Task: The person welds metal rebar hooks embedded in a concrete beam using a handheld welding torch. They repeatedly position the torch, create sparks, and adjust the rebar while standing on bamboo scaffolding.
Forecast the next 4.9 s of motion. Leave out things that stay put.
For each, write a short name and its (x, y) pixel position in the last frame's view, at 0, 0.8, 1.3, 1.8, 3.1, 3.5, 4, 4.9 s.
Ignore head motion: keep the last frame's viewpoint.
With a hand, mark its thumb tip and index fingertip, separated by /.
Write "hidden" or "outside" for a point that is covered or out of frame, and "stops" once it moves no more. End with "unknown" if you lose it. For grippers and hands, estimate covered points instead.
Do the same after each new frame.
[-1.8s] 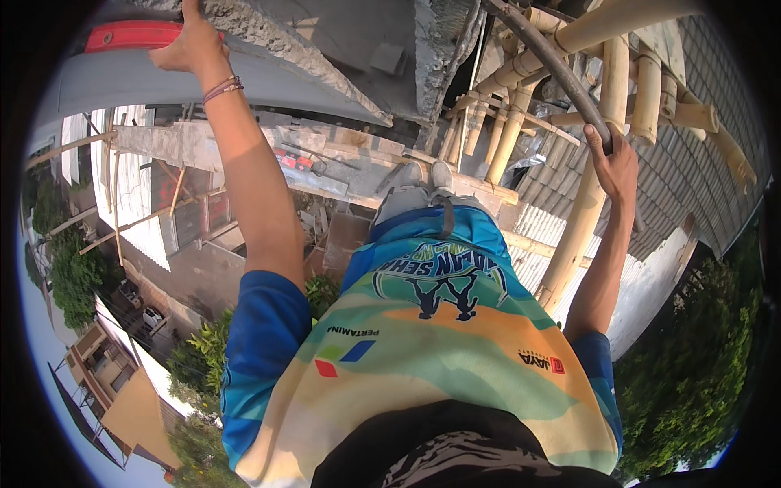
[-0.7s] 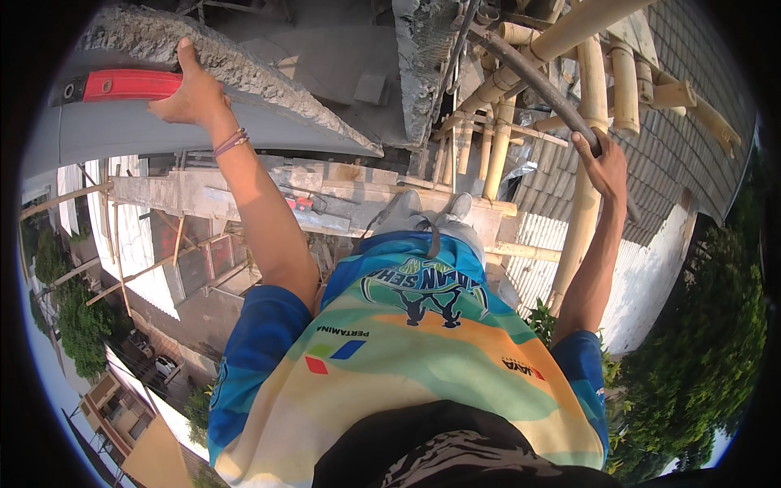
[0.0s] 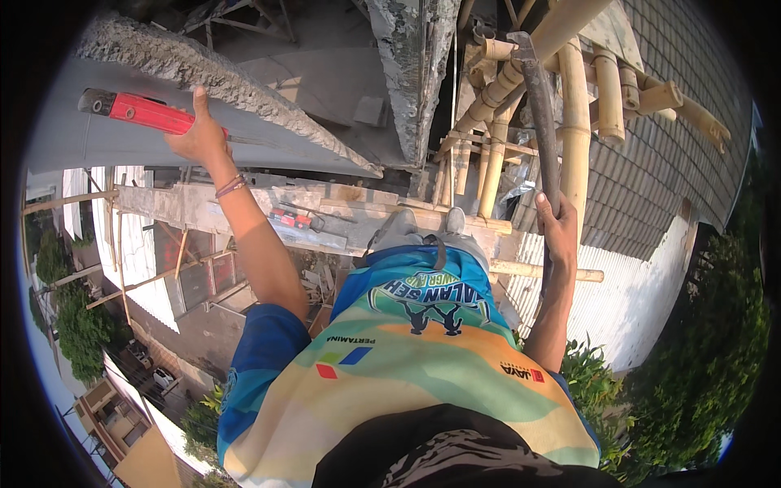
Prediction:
red welding electrode holder: (151, 113) (262, 224) (311, 272) (320, 247) (498, 195) (469, 169) (462, 158) (459, 161)
hammer with dark metal handle: (545, 144) (598, 140) (590, 73) (591, 74) (584, 74) stops
left hand: (205, 88)/(180, 108) (310, 225)/(299, 223) (359, 264)/(350, 266) (369, 244)/(363, 250) (408, 48)/(400, 24) (426, 17)/(424, 13) (422, 11)/outside (424, 12)/(423, 10)
right hand: (539, 192)/(540, 207) (584, 138)/(587, 134) (580, 65)/(602, 65) (583, 56)/(607, 68) (483, 187)/(509, 169) (453, 162)/(473, 141) (444, 154)/(465, 139) (444, 155)/(463, 137)

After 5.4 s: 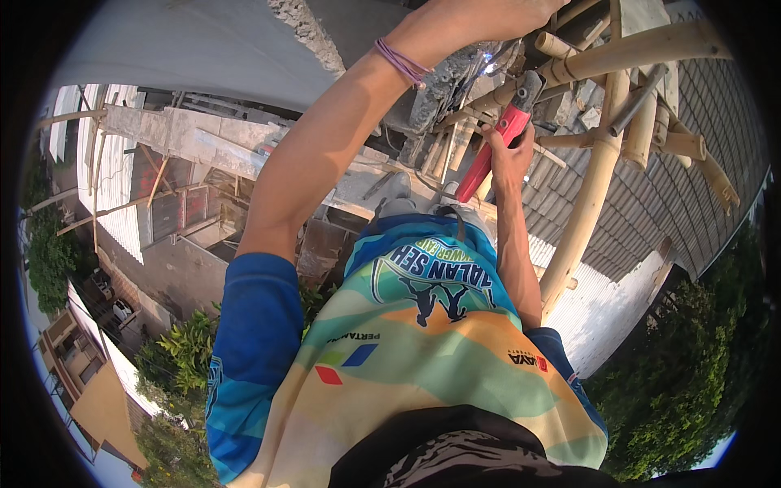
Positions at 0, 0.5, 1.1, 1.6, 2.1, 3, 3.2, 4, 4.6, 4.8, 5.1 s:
red welding electrode holder: (502, 138) (500, 137) (499, 135) (498, 136) (497, 135) (495, 133) (495, 133) (523, 157) (532, 167) (532, 157) (517, 134)
left hand: outside outside outside outside outside outside outside outside outside outside (438, 59)/(418, 44)
right hand: (488, 128)/(506, 118) (486, 126)/(505, 117) (485, 125)/(506, 113) (486, 124)/(506, 114) (484, 124)/(503, 113) (482, 123)/(502, 112) (484, 124)/(502, 113) (518, 142)/(531, 131) (527, 150)/(536, 141) (525, 142)/(533, 132) (508, 124)/(512, 114)

